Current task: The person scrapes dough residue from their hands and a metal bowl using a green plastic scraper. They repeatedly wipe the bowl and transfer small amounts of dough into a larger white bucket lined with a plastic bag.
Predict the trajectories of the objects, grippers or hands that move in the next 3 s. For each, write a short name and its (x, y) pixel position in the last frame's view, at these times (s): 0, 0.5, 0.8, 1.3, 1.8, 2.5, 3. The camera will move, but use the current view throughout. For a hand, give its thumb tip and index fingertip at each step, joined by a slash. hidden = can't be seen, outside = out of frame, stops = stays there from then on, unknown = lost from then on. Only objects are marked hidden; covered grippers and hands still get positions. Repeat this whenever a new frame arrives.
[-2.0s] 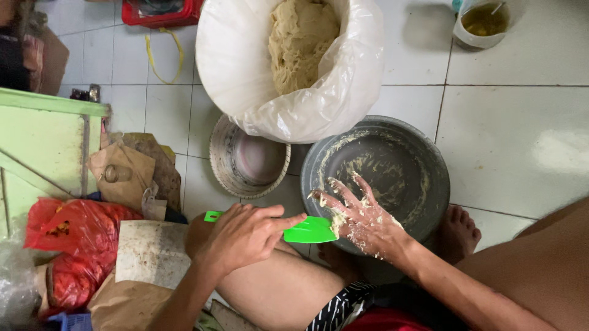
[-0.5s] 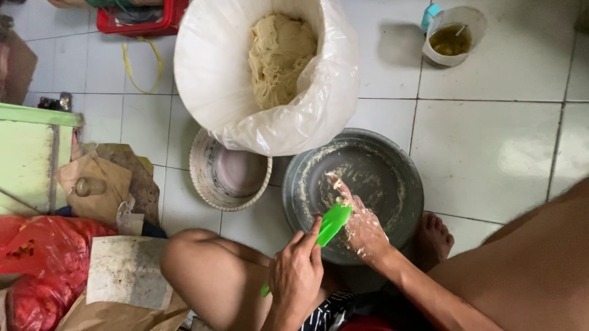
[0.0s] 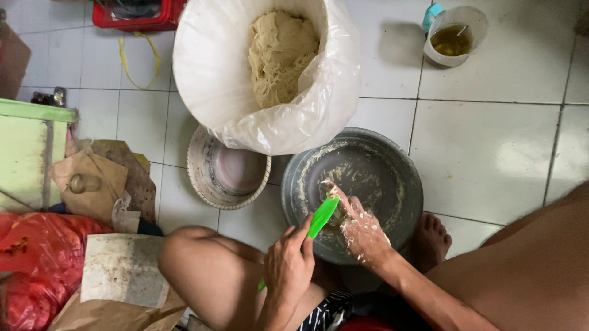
green plastic scraper: (317, 225) (311, 214) (310, 212) (315, 212) (309, 206) (320, 214) (308, 199)
left hand: (308, 236)/(307, 208) (306, 226)/(307, 204) (307, 224)/(307, 205) (309, 225)/(309, 205) (304, 219)/(304, 197) (312, 226)/(307, 203) (302, 212)/(298, 193)
right hand: (347, 232)/(327, 219) (347, 236)/(348, 228) (354, 232)/(330, 225) (355, 234)/(319, 219) (355, 232)/(329, 225) (355, 236)/(352, 221) (353, 236)/(346, 226)

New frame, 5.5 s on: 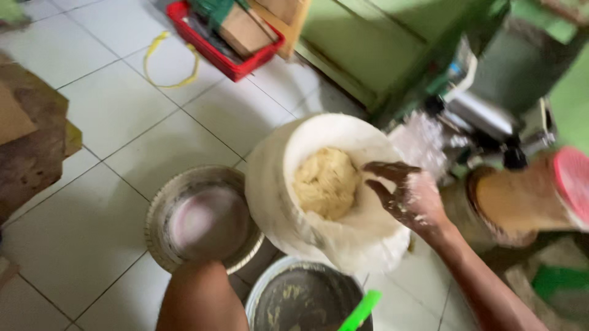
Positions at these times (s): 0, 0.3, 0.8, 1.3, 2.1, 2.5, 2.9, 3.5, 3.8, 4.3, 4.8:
green plastic scraper: (359, 314) (374, 305) outside outside outside outside outside outside outside outside outside
left hand: (379, 329)/(381, 324) (375, 327)/(378, 315) outside outside outside outside outside outside/(404, 323) outside/(404, 329) outside/(409, 329) outside/(387, 323)
right hand: (372, 184)/(368, 170) (540, 294)/(507, 273) (477, 318)/(456, 289) (478, 311)/(458, 278) (475, 320)/(462, 292) (470, 315)/(457, 286) (475, 315)/(462, 284) (491, 323)/(472, 283) outside/(481, 282) outside/(460, 280) outside/(466, 281)

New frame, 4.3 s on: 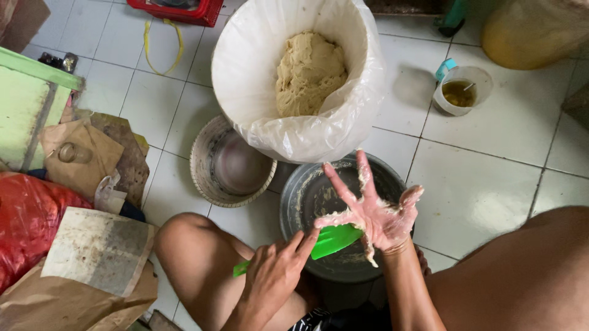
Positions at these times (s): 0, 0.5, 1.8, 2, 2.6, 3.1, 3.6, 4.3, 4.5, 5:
green plastic scraper: (322, 244) (327, 232) (325, 233) (324, 231) (323, 229) (282, 214) (294, 245) (317, 249) (319, 244) (320, 237)
left hand: (294, 254)/(317, 220) (309, 252)/(316, 221) (314, 249)/(317, 229) (314, 248)/(318, 228) (314, 241)/(318, 216) (283, 229)/(285, 223) (288, 257)/(289, 239) (300, 263)/(306, 236) (302, 259)/(306, 232) (303, 255)/(307, 226)
right hand: (426, 187)/(358, 150) (419, 193)/(371, 147) (409, 197)/(377, 162) (408, 197)/(377, 162) (409, 197)/(378, 159) (393, 210)/(386, 159) (347, 247)/(332, 219) (346, 254)/(334, 234) (341, 257)/(333, 234) (334, 261)/(330, 244)

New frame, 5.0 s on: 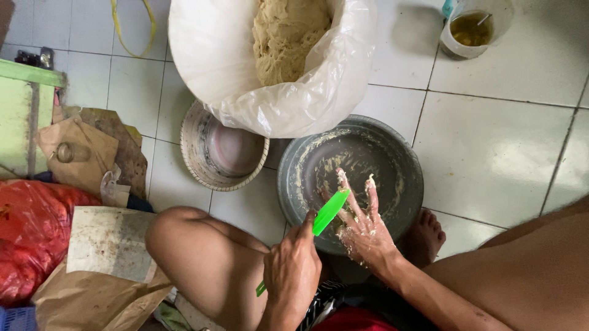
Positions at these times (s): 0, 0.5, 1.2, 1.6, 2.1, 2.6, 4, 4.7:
green plastic scraper: (323, 220) (321, 213) (310, 209) (302, 203) (303, 215) (294, 227) (303, 227) (322, 231)
left hand: (306, 241)/(308, 209) (305, 232)/(306, 207) (297, 226)/(301, 201) (292, 219)/(295, 198) (288, 225)/(297, 197) (268, 229)/(300, 201) (285, 220)/(314, 205) (300, 223)/(326, 204)
right hand: (342, 240)/(337, 221) (344, 247)/(346, 237) (352, 245)/(335, 239) (360, 236)/(340, 236) (395, 179)/(373, 143) (409, 180)/(373, 137) (391, 214)/(368, 153) (420, 181)/(383, 138)

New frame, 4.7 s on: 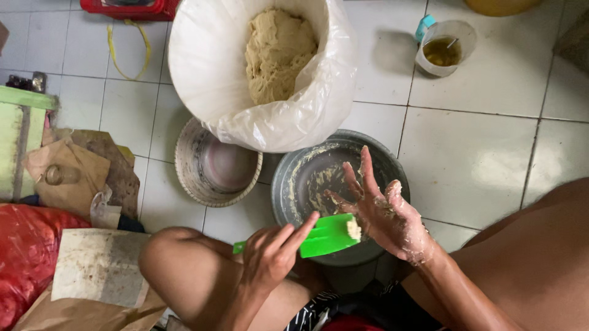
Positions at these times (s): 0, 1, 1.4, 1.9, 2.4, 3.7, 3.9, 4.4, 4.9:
green plastic scraper: (312, 238) (327, 239) (325, 239) (317, 235) (325, 238) (314, 216) (300, 205) (289, 210) (247, 198)
left hand: (291, 232)/(314, 212) (328, 251)/(325, 228) (328, 249)/(326, 226) (320, 244)/(317, 222) (331, 248)/(328, 230) (315, 241)/(317, 247) (299, 231)/(309, 233) (265, 225)/(281, 216) (246, 224)/(263, 204)
right hand: (397, 184)/(364, 148) (394, 225)/(423, 147) (375, 239)/(418, 159) (391, 217)/(427, 148) (412, 194)/(405, 150) (339, 201)/(336, 205) (319, 179)/(314, 181) (239, 5)/outside (267, 59)/(260, 44)

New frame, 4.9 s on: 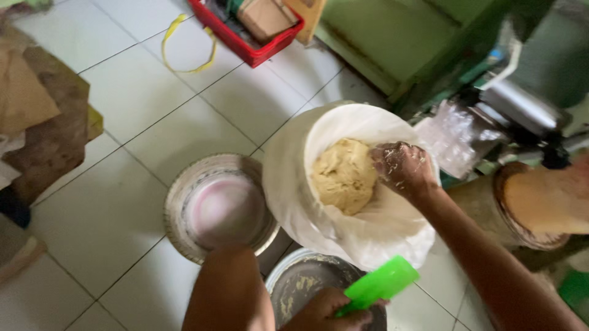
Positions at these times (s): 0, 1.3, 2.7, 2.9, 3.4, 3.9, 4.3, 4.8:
green plastic scraper: (370, 289) outside outside outside outside outside outside outside
left hand: (369, 317)/(383, 304) outside/(352, 319) outside/(379, 320) outside/(384, 322) outside/(387, 330) outside outside outside
right hand: (381, 170)/(380, 156) (376, 323)/(387, 288) outside/(383, 286) outside/(382, 285) (364, 319)/(399, 283) (368, 312)/(407, 290) (378, 318)/(415, 288) (383, 313)/(412, 284)

